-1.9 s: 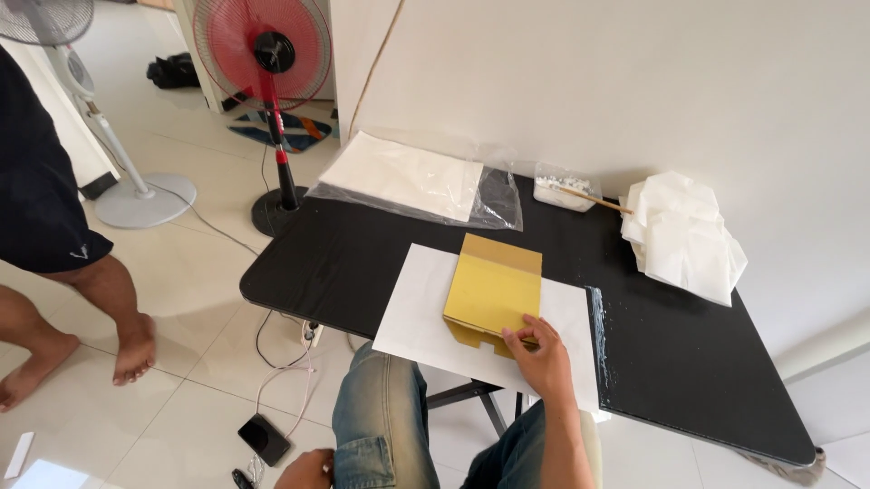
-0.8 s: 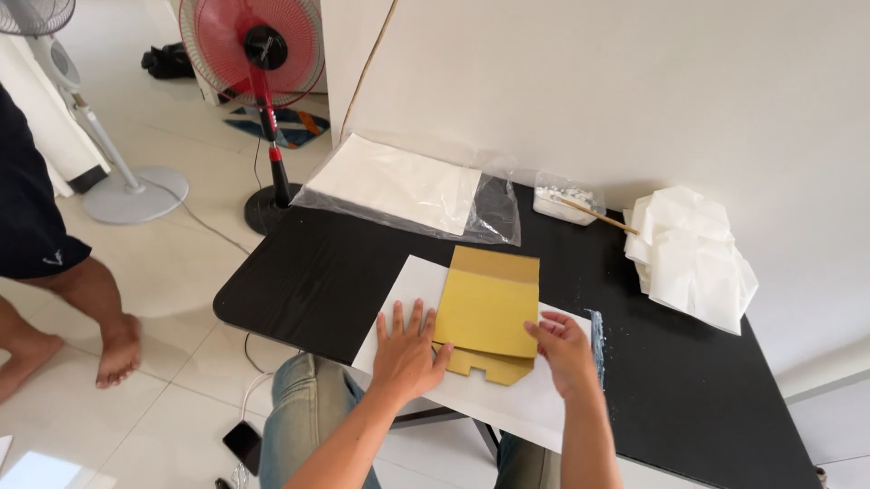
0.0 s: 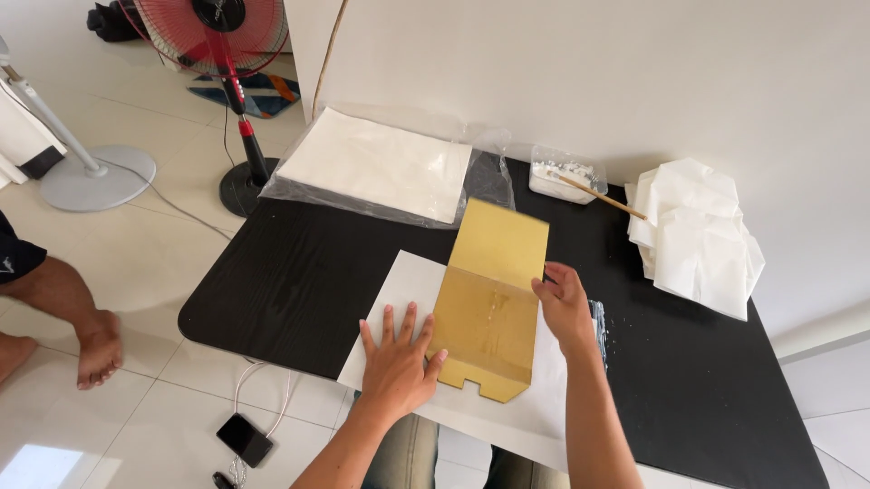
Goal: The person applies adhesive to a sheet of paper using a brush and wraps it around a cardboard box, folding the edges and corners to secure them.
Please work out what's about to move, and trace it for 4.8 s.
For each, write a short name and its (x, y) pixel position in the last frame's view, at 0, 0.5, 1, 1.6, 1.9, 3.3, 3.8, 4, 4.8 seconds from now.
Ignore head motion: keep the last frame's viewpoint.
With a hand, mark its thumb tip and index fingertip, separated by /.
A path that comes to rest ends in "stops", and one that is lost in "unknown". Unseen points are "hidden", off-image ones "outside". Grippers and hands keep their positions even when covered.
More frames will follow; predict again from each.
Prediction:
yellow cardboard box template: (491, 304) (501, 312) (523, 329) (512, 350) (527, 351) (543, 321) (525, 322) stops
white paper sheet: (462, 359) (469, 353) (477, 358) (478, 359) (476, 351) (505, 362) (505, 355) stops
left hand: (443, 350)/(430, 315) (441, 345)/(428, 315) (350, 364)/(337, 386) (382, 296)/(374, 315) (406, 273)/(381, 288) (482, 329)/(472, 292) (481, 333)/(470, 297) (482, 339)/(470, 301) (444, 488)/(468, 400)
right hand: (540, 279)/(550, 267) (507, 366)/(530, 336) (490, 366)/(516, 337) (489, 365)/(513, 337) (489, 365)/(513, 336) (490, 365)/(509, 333) (479, 274)/(491, 294) (474, 277)/(494, 296) (474, 268)/(495, 291)

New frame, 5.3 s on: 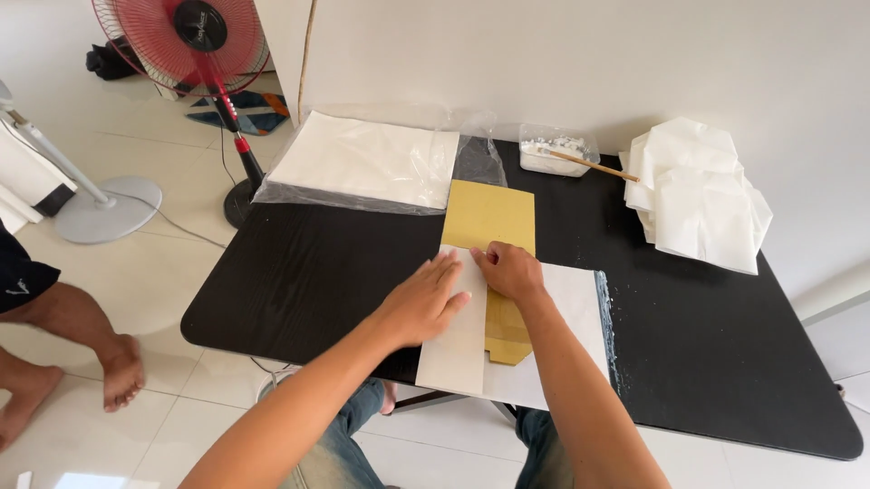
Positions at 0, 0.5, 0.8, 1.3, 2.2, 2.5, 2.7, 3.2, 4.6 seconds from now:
white paper sheet: (510, 331) (509, 331) (509, 333) (514, 339) (484, 342) (477, 345) (480, 344) (480, 345) (486, 328)
left hand: (464, 306)/(460, 271) (486, 309)/(478, 271) (493, 323)/(484, 274) (495, 340)/(487, 270) (461, 304)/(457, 268) (471, 333)/(463, 276) (476, 348)/(466, 277) (478, 334)/(466, 276) (490, 329)/(493, 274)
right hand: (477, 253)/(489, 270) (510, 239)/(498, 258) (518, 235)/(501, 246) (549, 413)/(521, 421) (626, 346)/(572, 320) (596, 329)/(560, 307) (568, 321)/(547, 302) (510, 320)/(503, 302) (540, 303)/(529, 281)

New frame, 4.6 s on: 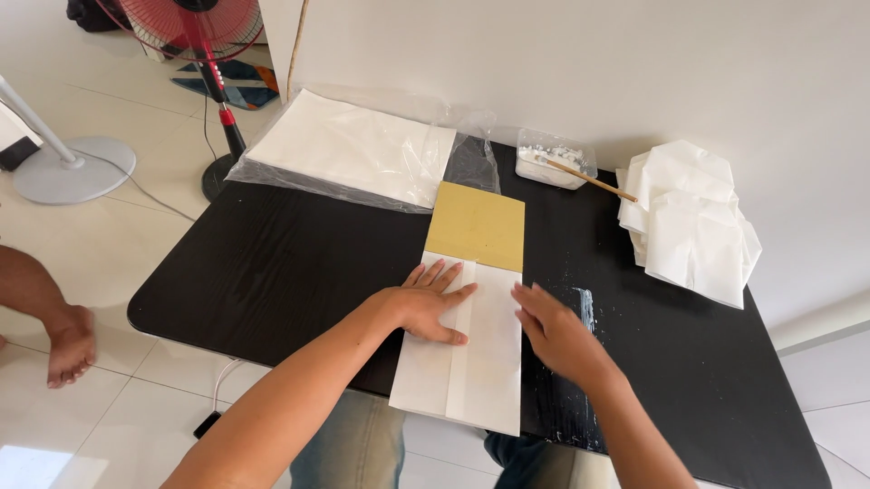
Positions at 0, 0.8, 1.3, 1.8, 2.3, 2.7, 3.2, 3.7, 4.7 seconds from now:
white paper sheet: (462, 341) (466, 332) (467, 330) (468, 332) (469, 332) (480, 343) (487, 341) (495, 324) (495, 324)
left hand: (466, 344)/(474, 284) (470, 336)/(479, 276) (468, 335)/(479, 276) (469, 335)/(480, 276) (478, 300)/(470, 262) (471, 299)/(466, 258) (456, 318)/(463, 260) (534, 311)/(541, 265) (499, 333)/(520, 279)
right hand: (521, 319)/(511, 295) (512, 440)/(513, 355) (424, 436)/(403, 355) (420, 479)/(385, 414) (472, 412)/(477, 388) (553, 412)/(573, 381) (559, 431)/(562, 416) (687, 338)/(690, 336) (618, 197)/(644, 189)

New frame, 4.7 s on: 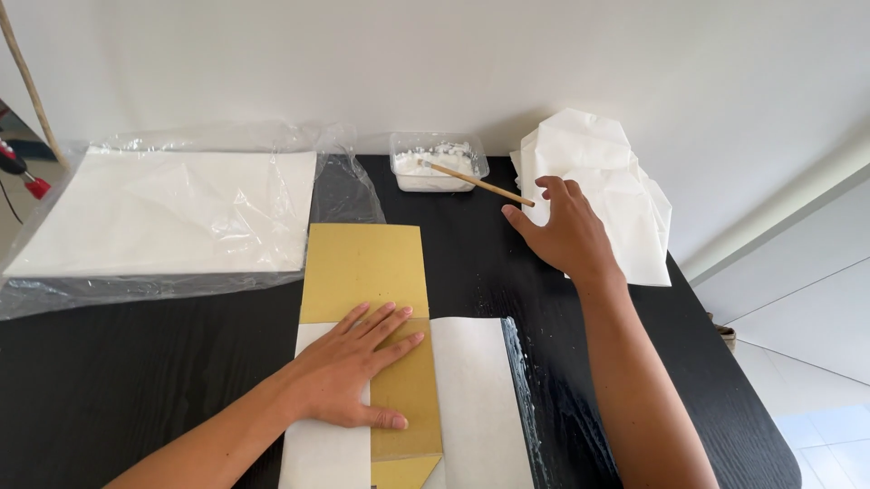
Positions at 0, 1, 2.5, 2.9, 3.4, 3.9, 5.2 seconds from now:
wooden glue brush: (478, 183) (494, 178) (490, 174) (507, 170) (637, 406) (632, 488) (581, 433)
left hand: (409, 427)/(424, 335) (409, 427)/(425, 333) (406, 405)/(442, 378) (406, 407)/(441, 379) (410, 444)/(445, 388) (410, 438)/(442, 378) (456, 384)/(477, 341)
right hand: (509, 210)/(537, 187) (524, 183)/(515, 181) (513, 181)/(504, 179) (545, 179)/(535, 177) (734, 438)/(712, 438) outside (606, 478)/(604, 454)

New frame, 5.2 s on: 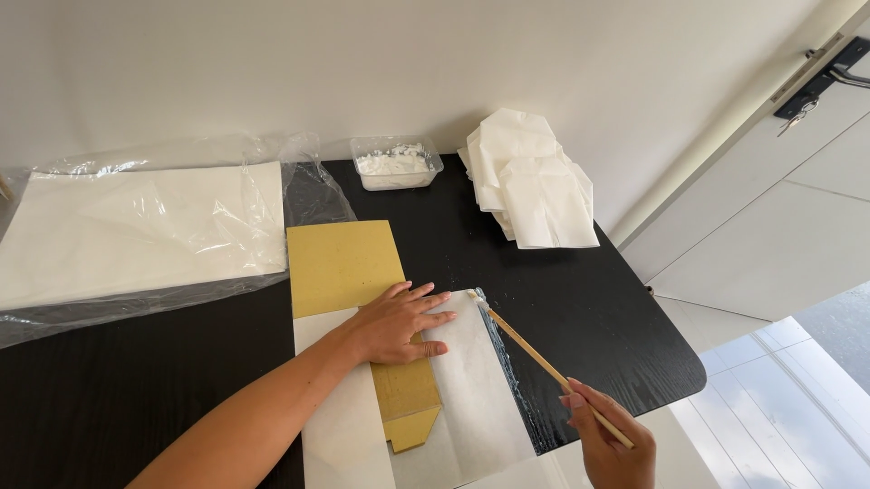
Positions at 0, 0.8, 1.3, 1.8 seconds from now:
wooden glue brush: (552, 369) (558, 374) (560, 359) (558, 350)
right hand: (575, 399)/(571, 383) (579, 391)/(569, 382) (578, 378)/(565, 370) (576, 367)/(562, 360)

